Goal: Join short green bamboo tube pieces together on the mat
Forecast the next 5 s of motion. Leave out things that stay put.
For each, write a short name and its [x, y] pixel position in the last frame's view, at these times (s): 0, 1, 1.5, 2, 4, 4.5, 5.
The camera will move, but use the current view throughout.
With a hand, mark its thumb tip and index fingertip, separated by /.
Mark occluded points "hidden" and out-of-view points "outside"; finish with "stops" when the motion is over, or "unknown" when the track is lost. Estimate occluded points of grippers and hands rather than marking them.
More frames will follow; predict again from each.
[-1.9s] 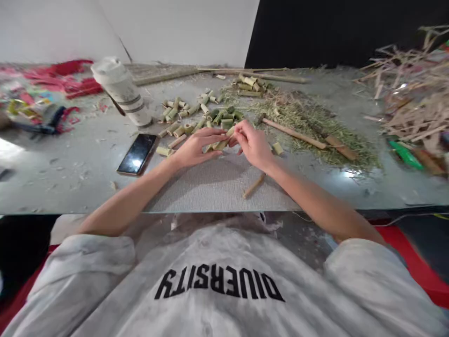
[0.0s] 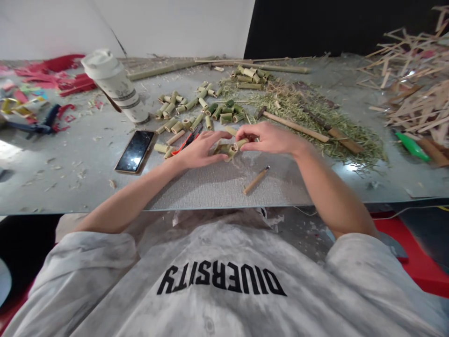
strung-together green bamboo tube pieces: [230, 148] [239, 134] [224, 140] [224, 140] [230, 132] stops
left hand: [228, 157]/[232, 140] [220, 136]/[221, 131] [233, 147]/[229, 142] [235, 151]/[219, 147] [225, 141]/[226, 137] [229, 143]/[225, 139] [226, 143]/[222, 140]
right hand: [237, 150]/[237, 145] [236, 122]/[240, 117] [222, 132]/[228, 130] [226, 128]/[225, 128] [236, 122]/[236, 121] [231, 125]/[236, 126] [228, 130]/[230, 127]

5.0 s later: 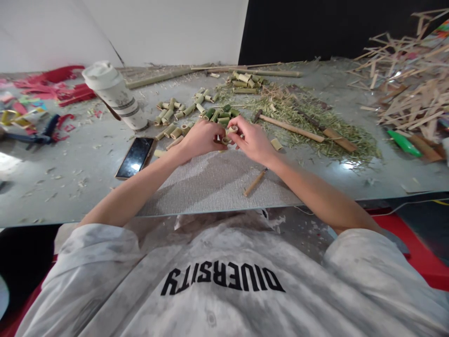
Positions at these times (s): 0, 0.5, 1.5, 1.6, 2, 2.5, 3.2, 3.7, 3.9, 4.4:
strung-together green bamboo tube pieces: [225, 138] [224, 139] [221, 140] [221, 140] [222, 139] [222, 140] [225, 138] [227, 139] [227, 140] [219, 157]
left hand: [224, 147]/[221, 144] [224, 146]/[217, 144] [224, 146]/[218, 143] [224, 146]/[218, 143] [224, 146]/[219, 143] [223, 145]/[217, 145] [217, 144]/[219, 144] [220, 143]/[223, 143] [222, 147]/[221, 145] [220, 162]/[216, 164]
right hand: [226, 134]/[228, 132] [224, 136]/[224, 132] [221, 134]/[224, 132] [222, 133]/[225, 132] [225, 131]/[228, 132] [223, 132]/[227, 131] [224, 134]/[227, 133] [227, 130]/[229, 129] [227, 131]/[227, 129] [219, 145]/[219, 141]

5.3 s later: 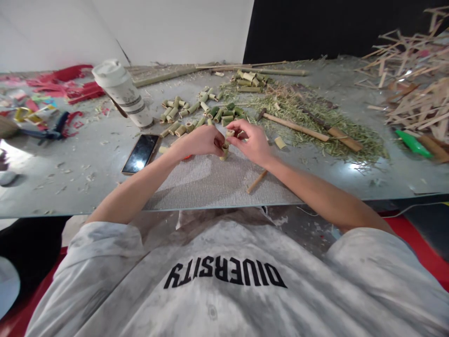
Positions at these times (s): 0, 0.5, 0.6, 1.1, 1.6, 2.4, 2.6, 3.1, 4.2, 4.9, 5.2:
left hand: [223, 156]/[218, 153] [222, 155]/[219, 153] [222, 155]/[217, 153] [221, 156]/[219, 153] [222, 155]/[217, 154] [225, 141]/[221, 147] [224, 131]/[222, 143] [225, 145]/[220, 148] [215, 147]/[219, 144] [158, 146]/[146, 133] [161, 152]/[148, 137]
right hand: [225, 137]/[225, 130] [226, 133]/[227, 132] [225, 133]/[226, 134] [226, 130]/[226, 134] [224, 132]/[228, 140] [225, 134]/[227, 142] [225, 135]/[226, 142] [226, 135]/[226, 144] [230, 134]/[227, 131] [229, 140]/[226, 139] [229, 142]/[226, 141]

